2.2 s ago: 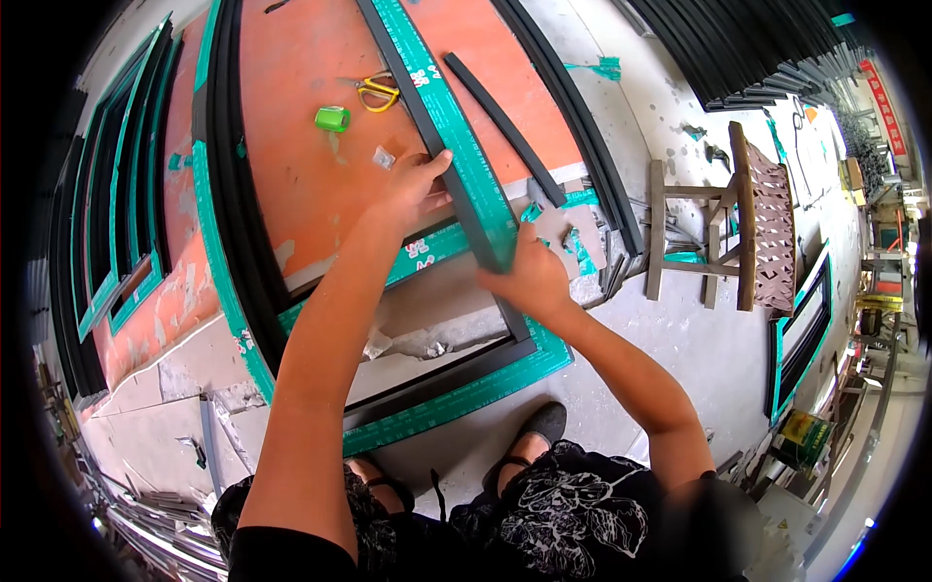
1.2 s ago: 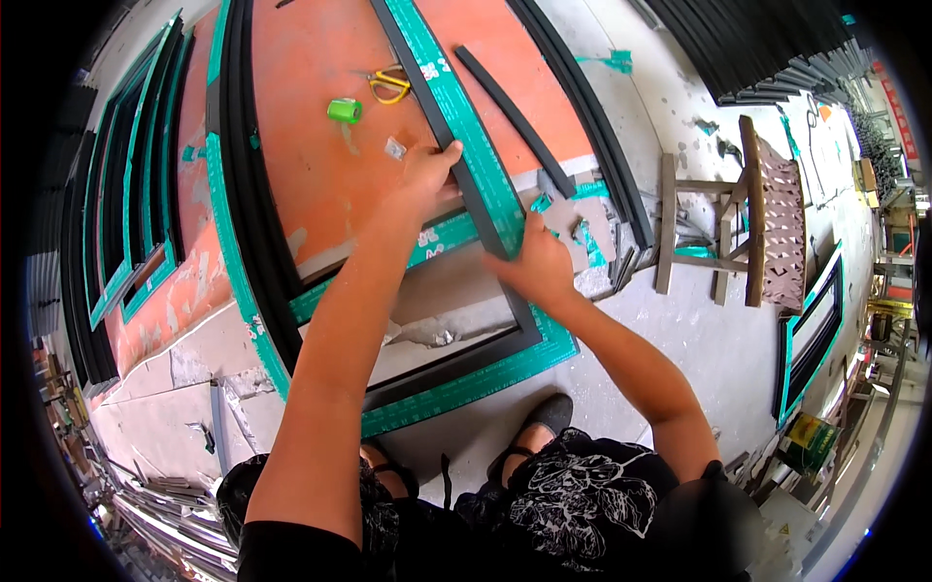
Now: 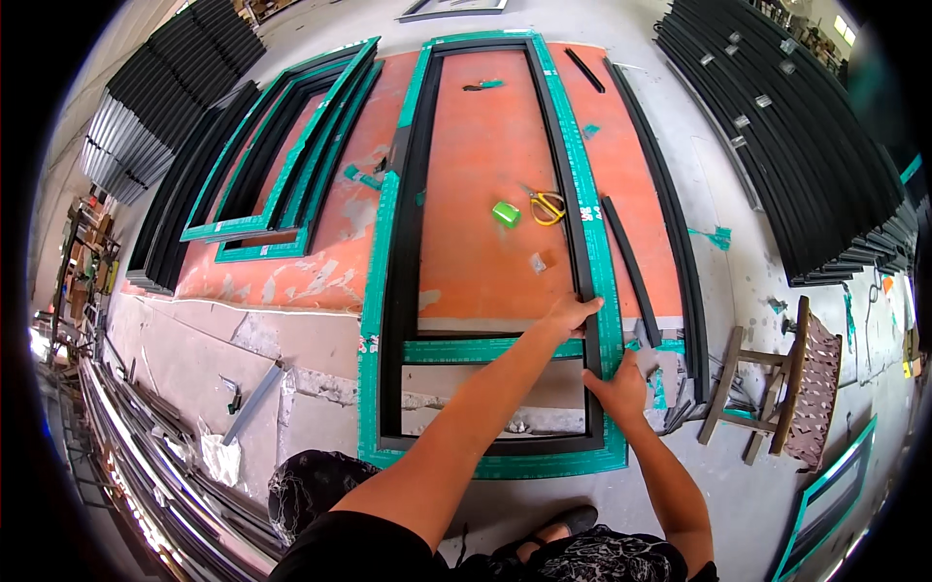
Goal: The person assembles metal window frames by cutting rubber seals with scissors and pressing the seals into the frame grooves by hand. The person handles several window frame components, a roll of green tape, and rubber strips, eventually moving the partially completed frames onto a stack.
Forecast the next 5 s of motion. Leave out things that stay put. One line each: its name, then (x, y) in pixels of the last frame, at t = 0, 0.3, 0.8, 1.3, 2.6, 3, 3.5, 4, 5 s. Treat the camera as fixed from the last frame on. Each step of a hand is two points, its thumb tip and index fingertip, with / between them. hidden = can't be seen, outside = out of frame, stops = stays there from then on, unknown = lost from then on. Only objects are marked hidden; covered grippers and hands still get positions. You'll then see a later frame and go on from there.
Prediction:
long black strip: (664, 192) (664, 192) (664, 192) (664, 192) (678, 204) (678, 221) (683, 205) (678, 205) (462, 283)
left hand: (604, 297)/(597, 304) (597, 312)/(590, 316) (595, 319)/(582, 325) (604, 333)/(589, 331) (585, 344)/(574, 351) (602, 339)/(590, 348) (581, 339)/(566, 341) (492, 312)/(477, 308) (425, 274)/(423, 248)
right hand: (586, 374)/(625, 359) (574, 390)/(613, 375) (575, 271)/(601, 267) (564, 180)/(598, 182) (697, 349)/(703, 347) (705, 359)/(708, 370) (700, 349)/(701, 349) (688, 323)/(684, 320) (580, 350)/(566, 338)

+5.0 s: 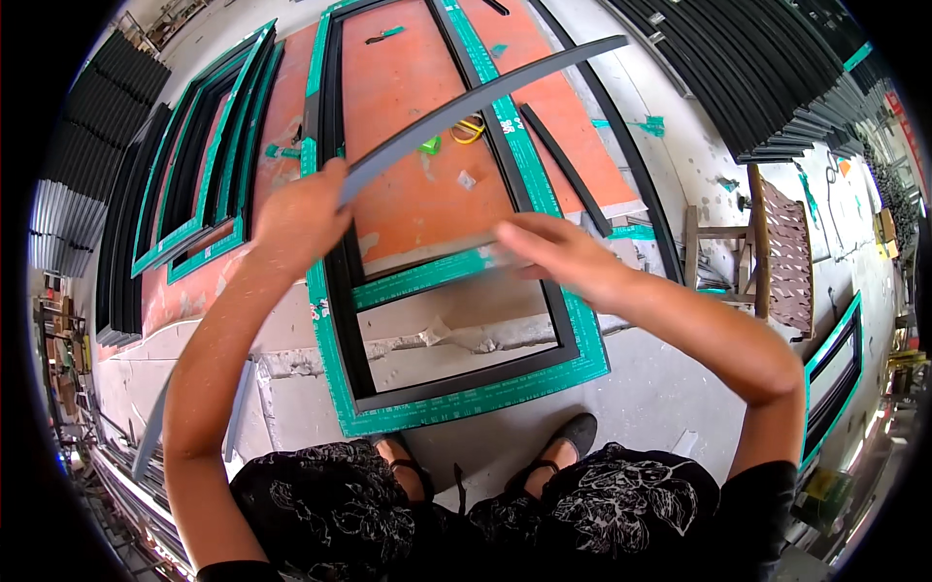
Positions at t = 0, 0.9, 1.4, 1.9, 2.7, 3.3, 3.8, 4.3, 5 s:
long black strip: (357, 178) (447, 150) (372, 146) (334, 164) (327, 176) (313, 214) (315, 224) (320, 225) (317, 187)
left hand: (344, 205)/(336, 180) (376, 331)/(363, 324) (353, 299)/(343, 287) (333, 310)/(329, 313) (335, 311)/(330, 315) (331, 308)/(324, 320) (332, 309)/(329, 316) (333, 284)/(327, 291) (342, 184)/(312, 191)
right hand: (505, 226)/(497, 229) (451, 125)/(467, 135) (399, 253)/(403, 254) (374, 284)/(377, 277) (368, 295)/(372, 295) (340, 306)/(350, 291) (341, 307)/(350, 308) (340, 309)/(352, 304) (337, 317)/(361, 310)

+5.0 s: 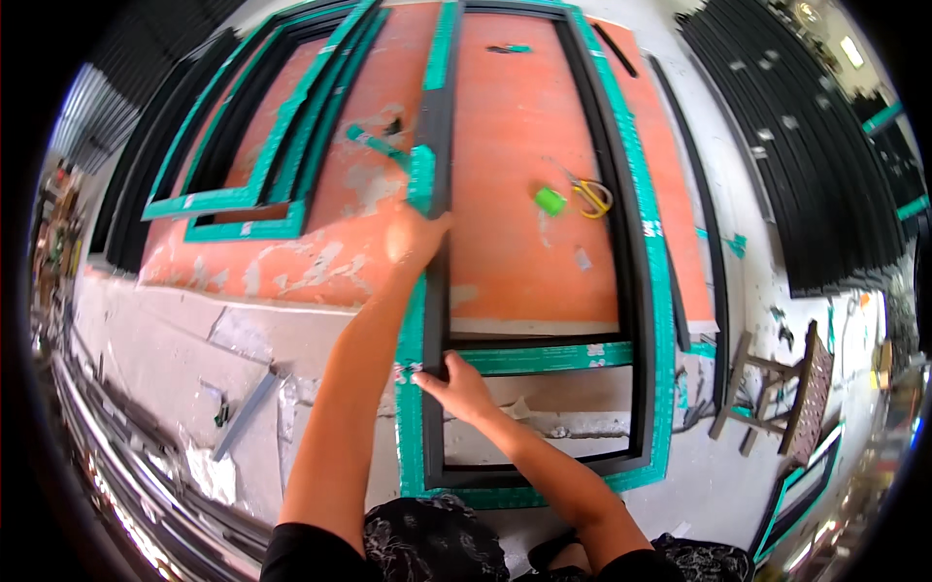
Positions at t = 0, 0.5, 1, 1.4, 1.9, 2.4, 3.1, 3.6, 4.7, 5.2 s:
large black window frame with green tape: (650, 228) (651, 229) (644, 232) (641, 204) (618, 163) (621, 145) (649, 228) (667, 230) (714, 229) (722, 267)
long black strip: (440, 226) (437, 199) (428, 198) (436, 194) (439, 174) (448, 175) (430, 199) (467, 215) (526, 237) (534, 306)
short black strip: (677, 298) (677, 298) (693, 279) (592, 163) (411, 71) (467, 83) (711, 307) (699, 335) stops
left hand: (451, 220)/(406, 210) (438, 219)/(394, 201) (433, 222)/(388, 207) (443, 221)/(401, 215) (453, 226)/(416, 224) (458, 225)/(423, 222) (433, 308)/(380, 276) (468, 375)/(420, 362) (542, 281)/(555, 271) (563, 364)/(576, 352)
right hand: (416, 377)/(438, 370) (682, 276)/(690, 273) (680, 301)/(682, 304) (613, 237)/(623, 205) (432, 98)/(438, 101) (479, 115)/(485, 115) (699, 360)/(727, 336) (657, 415)/(695, 371) (633, 486)/(661, 440) (650, 522)/(674, 484)

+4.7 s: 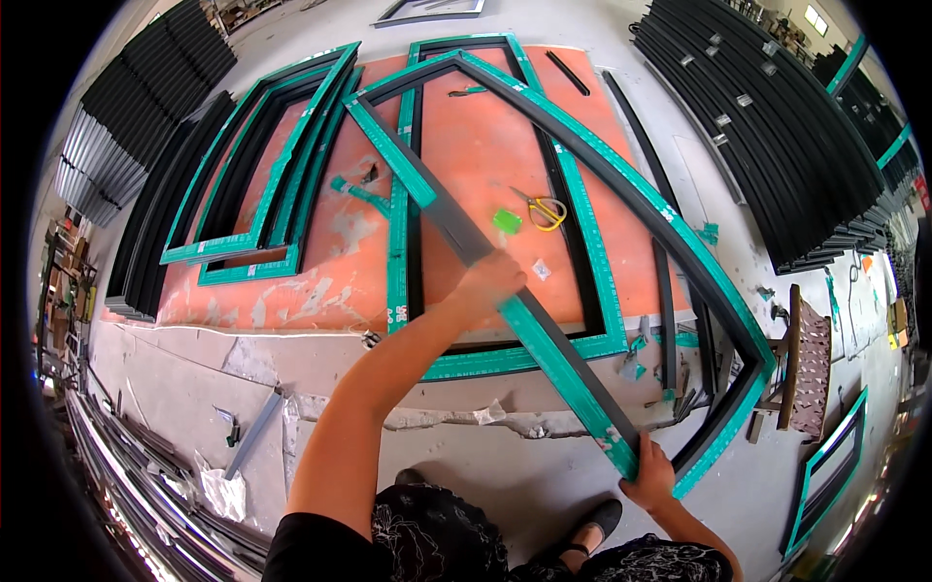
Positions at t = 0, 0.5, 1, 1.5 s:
large black window frame with green tape: (667, 215) (684, 251) (689, 270) (643, 252)
long black strip: (484, 250) (502, 314) (518, 351) (507, 345)
left hand: (505, 289)/(515, 278) (531, 362)/(542, 349) (546, 400)/(560, 386) (490, 337)/(500, 321)
right hand: (624, 483)/(646, 432) (652, 522)/(673, 479) (671, 513)/(679, 487) (550, 256)/(548, 245)

